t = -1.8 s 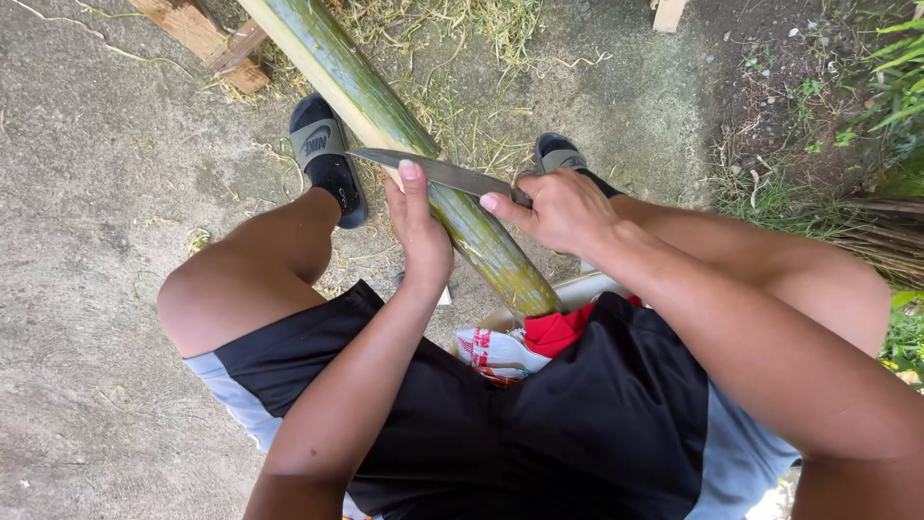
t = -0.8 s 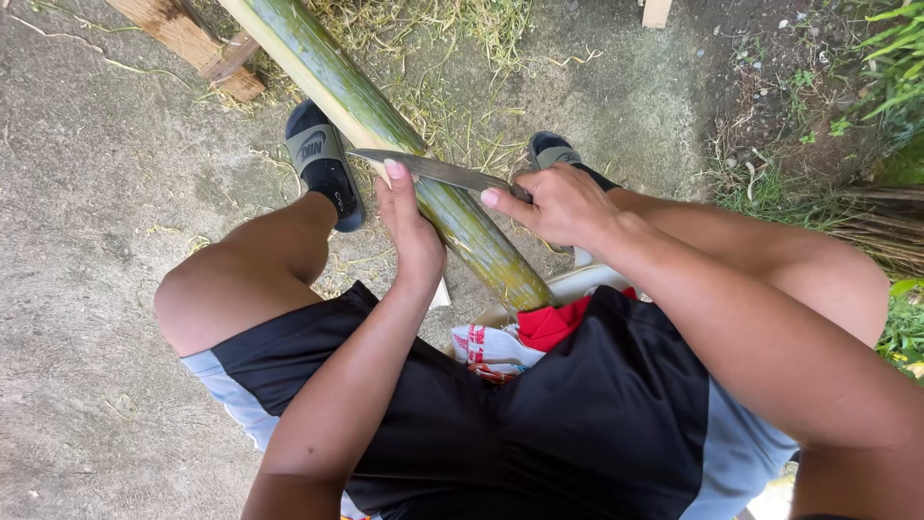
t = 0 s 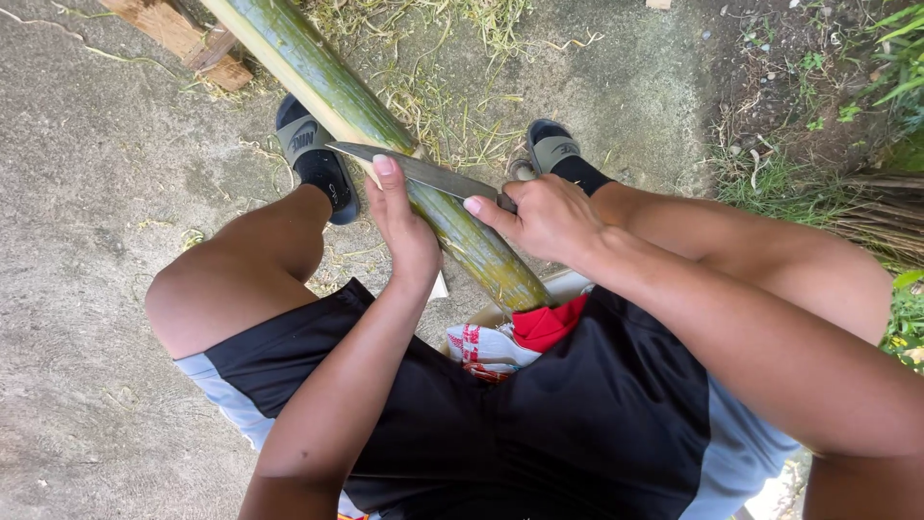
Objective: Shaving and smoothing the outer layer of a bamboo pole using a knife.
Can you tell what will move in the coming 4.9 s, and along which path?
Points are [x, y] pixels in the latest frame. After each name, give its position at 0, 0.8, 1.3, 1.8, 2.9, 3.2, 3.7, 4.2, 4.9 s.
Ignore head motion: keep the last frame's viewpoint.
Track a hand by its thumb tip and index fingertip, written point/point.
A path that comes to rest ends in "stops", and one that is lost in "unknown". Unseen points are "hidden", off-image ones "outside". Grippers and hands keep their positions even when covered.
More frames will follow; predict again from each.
large knife with dark handle: [426, 172] [421, 164] [418, 168] [414, 167] [420, 166] [395, 132] [424, 172] [427, 171] [427, 164]
green bamboo pole: [374, 130] [376, 135] [383, 136] [386, 127] [386, 124] [386, 109] [374, 120] stops
left hand: [378, 166]/[401, 155] [350, 185]/[395, 147] [368, 177]/[394, 152] [352, 126]/[380, 111] [338, 138]/[364, 106] [344, 121]/[367, 102] [377, 132]/[374, 120] [381, 128]/[369, 117] [384, 125]/[363, 109]
right hand: [472, 207]/[518, 216] [468, 190]/[512, 200] [449, 192]/[509, 180] [449, 192]/[504, 181] [446, 195]/[513, 190] [427, 159]/[497, 171] [450, 196]/[512, 185] [445, 195]/[502, 183] [450, 185]/[506, 175]

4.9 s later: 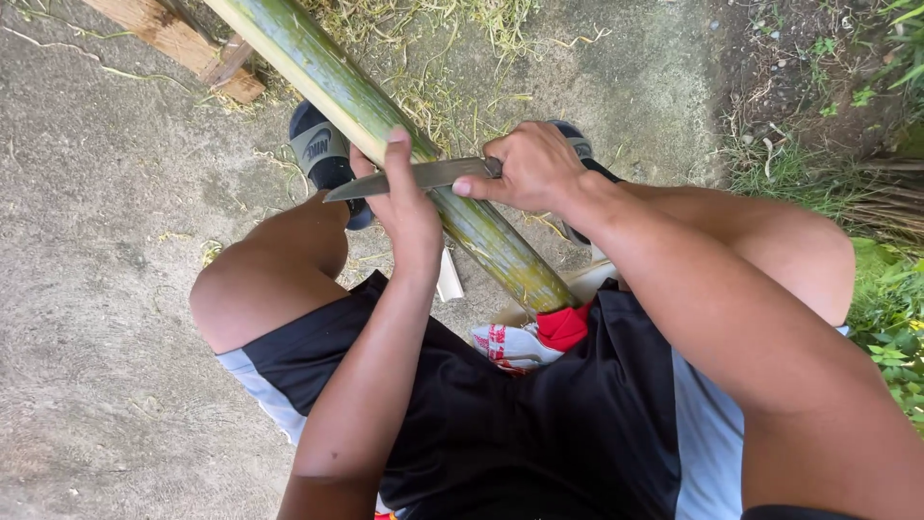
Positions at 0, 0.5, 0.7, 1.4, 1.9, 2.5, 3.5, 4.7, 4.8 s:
large knife with dark handle: [430, 175] [420, 174] [412, 146] [428, 173] [426, 165] [413, 137] [437, 164] [434, 148] [436, 147]
green bamboo pole: [378, 127] [370, 122] [360, 98] [367, 120] [404, 137] [361, 102] [408, 132] [402, 122] [403, 121]
left hand: [387, 139]/[366, 122] [385, 137]/[371, 132] [374, 115]/[378, 128] [386, 129]/[378, 125] [372, 122]/[382, 126] [375, 123]/[388, 137] [358, 129]/[399, 133] [328, 130]/[392, 97] [328, 138]/[395, 96]
right hand: [453, 195]/[509, 182] [448, 200]/[504, 189] [443, 177]/[497, 194] [453, 194]/[510, 188] [450, 183]/[515, 193] [435, 178]/[499, 171] [460, 190]/[532, 164] [452, 183]/[526, 141] [455, 184]/[535, 138]

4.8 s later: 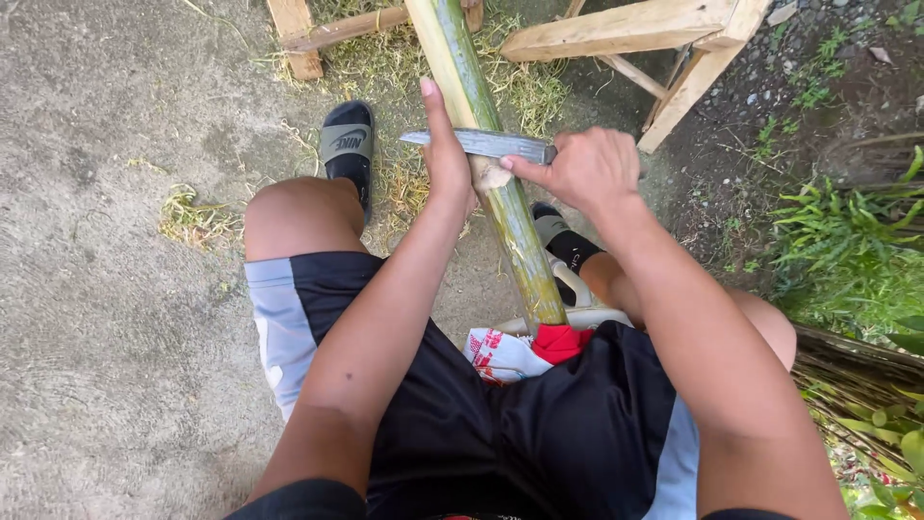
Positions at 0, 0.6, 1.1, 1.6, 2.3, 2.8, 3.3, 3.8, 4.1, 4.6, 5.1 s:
large knife with dark handle: [494, 144] [504, 150] [505, 151] [506, 131] [494, 83] [492, 65] [488, 48] [484, 34] outside outside outside
green bamboo pole: [475, 116] [480, 110] [469, 100] [471, 84] [491, 115] [492, 108] [489, 100] [489, 98] [493, 99] [494, 94] [490, 87]
left hand: [425, 93]/[468, 101] [431, 95]/[471, 104] [431, 105]/[468, 111] [434, 82]/[471, 92] [413, 28]/[463, 61] [408, 18]/[458, 53] [403, 3]/[459, 45] outside/[459, 20] outside outside outside
right hand: [502, 174]/[567, 170] [508, 174]/[570, 172] [513, 179]/[576, 171] [511, 156]/[573, 148] [497, 108]/[564, 105] [495, 87]/[571, 89] [491, 74]/[567, 76] [489, 67]/[563, 72] outside outside outside

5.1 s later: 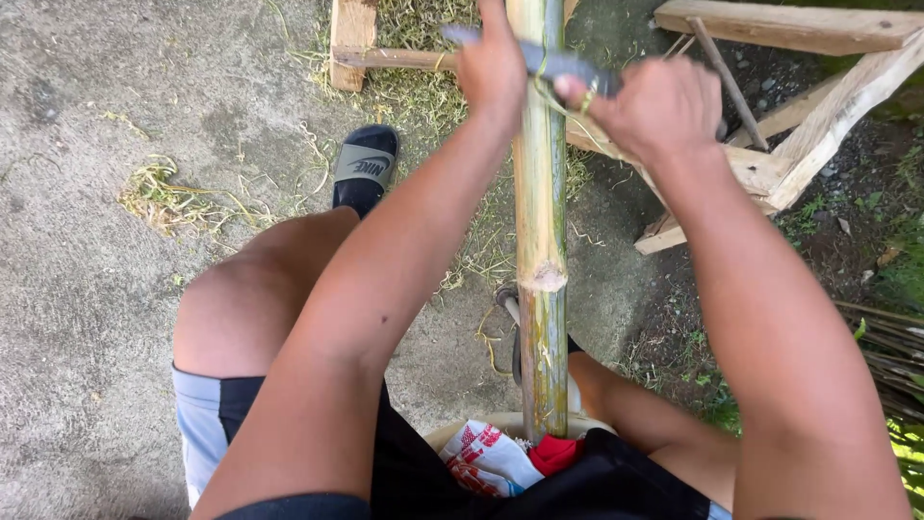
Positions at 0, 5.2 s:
large knife with dark handle: [552, 64] outside
green bamboo pole: [540, 205] [546, 186]
left hand: outside/[513, 47] outside

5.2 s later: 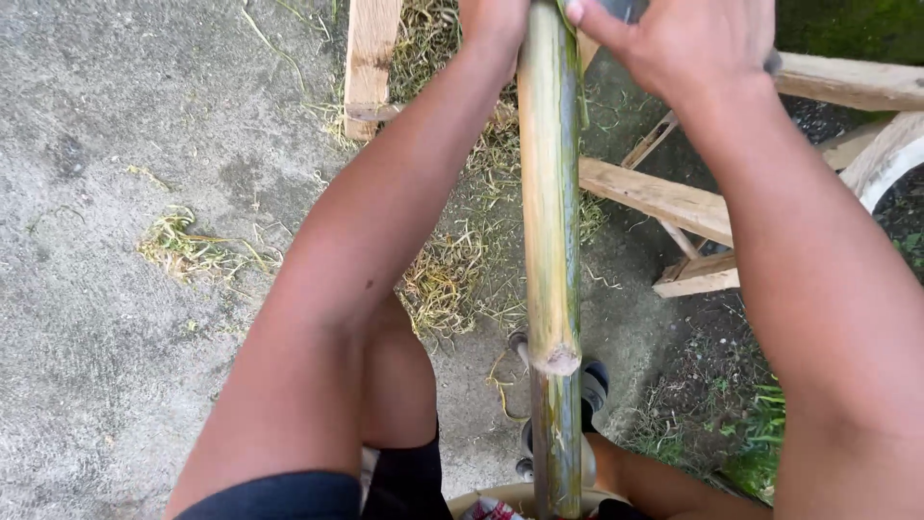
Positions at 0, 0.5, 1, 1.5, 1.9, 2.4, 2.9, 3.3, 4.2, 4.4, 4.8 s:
large knife with dark handle: [614, 9] [585, 5] [611, 183] [631, 329] [660, 334] [693, 335] [651, 311] [569, 329] [590, 231] [609, 272] [643, 292]
green bamboo pole: [550, 238] [545, 234] [538, 248] [532, 248] [530, 237] [529, 261] [528, 254] [528, 256] [525, 258] [526, 251] [525, 237]
left hand: outside/[527, 13] outside outside/[506, 7] [569, 184]/[500, 130] [586, 406]/[567, 332] [562, 352]/[498, 294] [549, 345]/[512, 301] [554, 345]/[515, 301] [555, 356]/[512, 302] [563, 345]/[511, 297] [551, 347]/[518, 297]

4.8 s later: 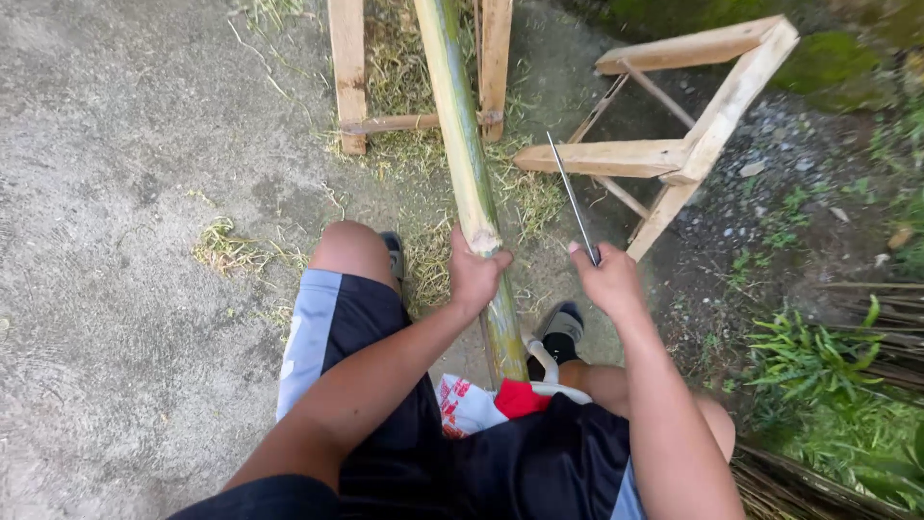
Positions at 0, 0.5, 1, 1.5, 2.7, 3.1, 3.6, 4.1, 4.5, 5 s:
large knife with dark handle: [576, 208] [560, 204] [549, 177] [579, 179] [509, 174] [533, 175] [524, 194] [513, 212] [512, 231] [503, 217]
green bamboo pole: [468, 173] [471, 148] [480, 154] [466, 136] [476, 165] [479, 170] [484, 174] [476, 169] stops
left hand: [507, 258]/[476, 226] [517, 252]/[480, 218] [522, 237]/[481, 209] [516, 229]/[482, 220] [520, 240]/[476, 229] [521, 241]/[471, 226] [525, 246]/[474, 233] [483, 243]/[444, 229] [480, 194]/[454, 175] [479, 177]/[456, 174]
right hand: [571, 252]/[587, 273] [548, 235]/[552, 252] [538, 208]/[548, 222] [562, 218]/[571, 237] [513, 213]/[519, 224] [528, 214]/[530, 226] [525, 224]/[535, 238] [526, 236]/[550, 251] [514, 250]/[554, 248] [500, 237]/[542, 237]

